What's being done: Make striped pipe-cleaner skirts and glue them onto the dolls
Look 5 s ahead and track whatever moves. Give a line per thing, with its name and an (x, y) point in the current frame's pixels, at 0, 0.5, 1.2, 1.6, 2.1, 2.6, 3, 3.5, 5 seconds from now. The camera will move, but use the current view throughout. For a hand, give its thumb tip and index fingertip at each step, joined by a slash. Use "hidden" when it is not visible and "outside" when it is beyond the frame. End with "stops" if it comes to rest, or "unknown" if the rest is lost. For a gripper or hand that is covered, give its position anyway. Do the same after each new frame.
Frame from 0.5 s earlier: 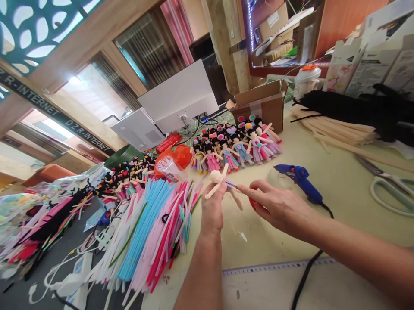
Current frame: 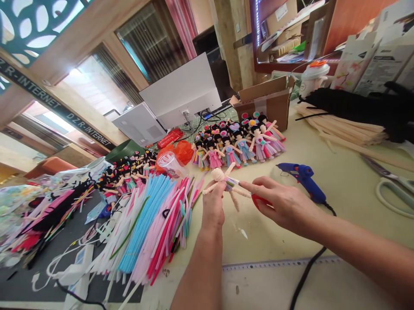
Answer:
right hand: (257, 197)/(236, 183) (255, 197)/(238, 188) (257, 199)/(237, 188) (258, 199)/(238, 189) (259, 197)/(239, 187) (261, 192)/(242, 182) (259, 197)/(238, 187) (259, 199)/(240, 191) (263, 196)/(242, 188)

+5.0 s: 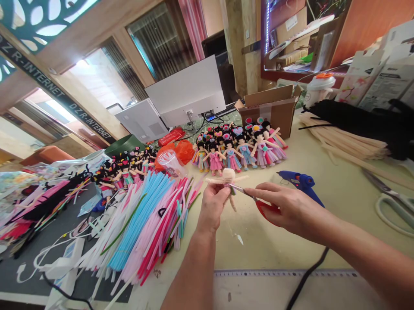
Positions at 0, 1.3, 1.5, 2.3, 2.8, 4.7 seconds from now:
bald pipe-cleaner doll with striped top: (229, 186) (227, 187) (229, 187) (228, 187) (221, 183) (225, 183)
red-handled scissors: (255, 199) (264, 204) (256, 201) (256, 203) (270, 195) (271, 199)
left hand: (233, 187)/(230, 184) (230, 191)/(227, 185) (231, 192)/(229, 186) (230, 190)/(227, 185) (224, 186)/(220, 182) (228, 187)/(224, 183)
right hand: (263, 203)/(242, 193) (262, 209)/(244, 197) (264, 205)/(242, 197) (263, 206)/(242, 197) (271, 197)/(262, 193) (269, 193)/(270, 197)

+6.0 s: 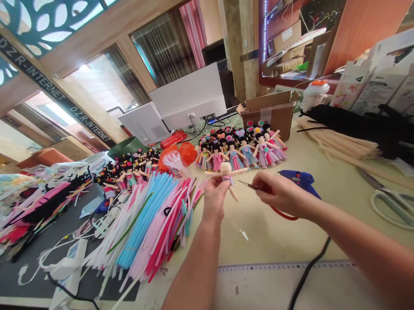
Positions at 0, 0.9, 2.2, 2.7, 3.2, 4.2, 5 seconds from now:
bald pipe-cleaner doll with striped top: (227, 179) (236, 185) stops
red-handled scissors: (265, 195) (260, 195) (258, 199) (261, 202) (266, 205) (260, 203) (265, 206)
left hand: (232, 181)/(226, 178) (241, 188)/(236, 183) (240, 188)/(236, 187) (237, 188)/(234, 186) (236, 186)/(233, 185) (238, 187)/(233, 185) (239, 189)/(236, 187)
right hand: (258, 192)/(258, 191) (251, 192)/(245, 191) (250, 195)/(243, 193) (253, 195)/(246, 195) stops

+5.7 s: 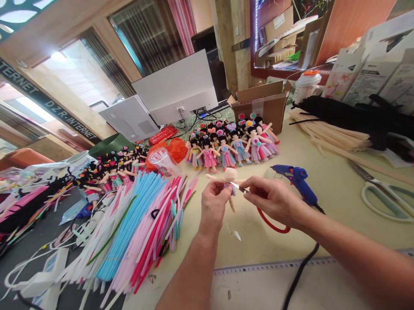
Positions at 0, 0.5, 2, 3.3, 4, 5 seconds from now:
bald pipe-cleaner doll with striped top: (230, 185) (229, 187) (223, 183) (242, 182) (242, 185) (242, 186)
red-handled scissors: (259, 202) (255, 199) (273, 210) (271, 215) stops
left hand: (232, 188)/(230, 184) (231, 189)/(229, 187) (227, 185)/(221, 183) (242, 190)/(238, 182) (247, 193)/(241, 189) (248, 194)/(246, 193)
right hand: (245, 194)/(240, 193) (246, 193)/(236, 190) (256, 192)/(256, 194) (242, 182)/(239, 187) (241, 187)/(240, 189) (241, 187)/(241, 189)

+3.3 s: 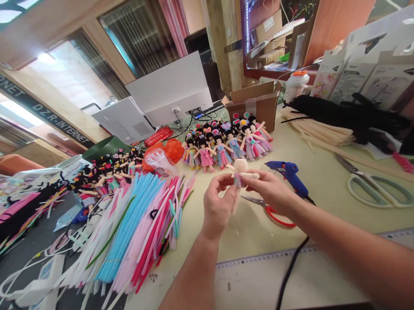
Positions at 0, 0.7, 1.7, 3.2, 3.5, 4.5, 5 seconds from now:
bald pipe-cleaner doll with striped top: (238, 178) (238, 181) (238, 182) (235, 188) (236, 190) (236, 186) (233, 184)
left hand: (238, 185)/(234, 178) (243, 188)/(237, 185) (244, 189)/(242, 189) (238, 181)/(235, 185) (239, 185)/(237, 189) (240, 185)/(235, 185) (232, 181)/(229, 183)
right hand: (238, 178)/(236, 183) (237, 182)/(236, 185) (237, 182)/(237, 185) (234, 187)/(233, 190) (236, 185)/(243, 192) (235, 186)/(237, 188) (232, 190)/(235, 189)

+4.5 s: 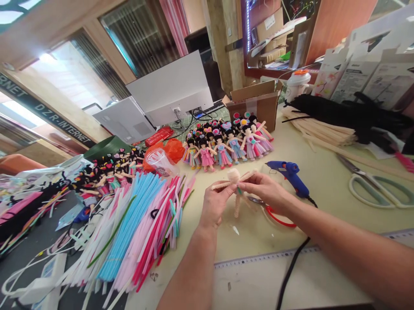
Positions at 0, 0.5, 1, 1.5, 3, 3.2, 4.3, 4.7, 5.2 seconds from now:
bald pipe-cleaner doll with striped top: (237, 186) (233, 184) (232, 185) (231, 154) stops
left hand: (240, 185)/(236, 185) (232, 181)/(229, 183) (238, 184)/(238, 186) (213, 174)/(217, 177) (228, 205)/(227, 201) (224, 205)/(217, 202) (166, 215)/(169, 214) (177, 224)/(173, 219) (157, 224)/(160, 220)
right hand: (236, 186)/(237, 188) (232, 190)/(235, 189) (228, 194)/(237, 196) (226, 157)/(231, 161) (396, 202)/(369, 176) (397, 178)/(377, 172) unknown

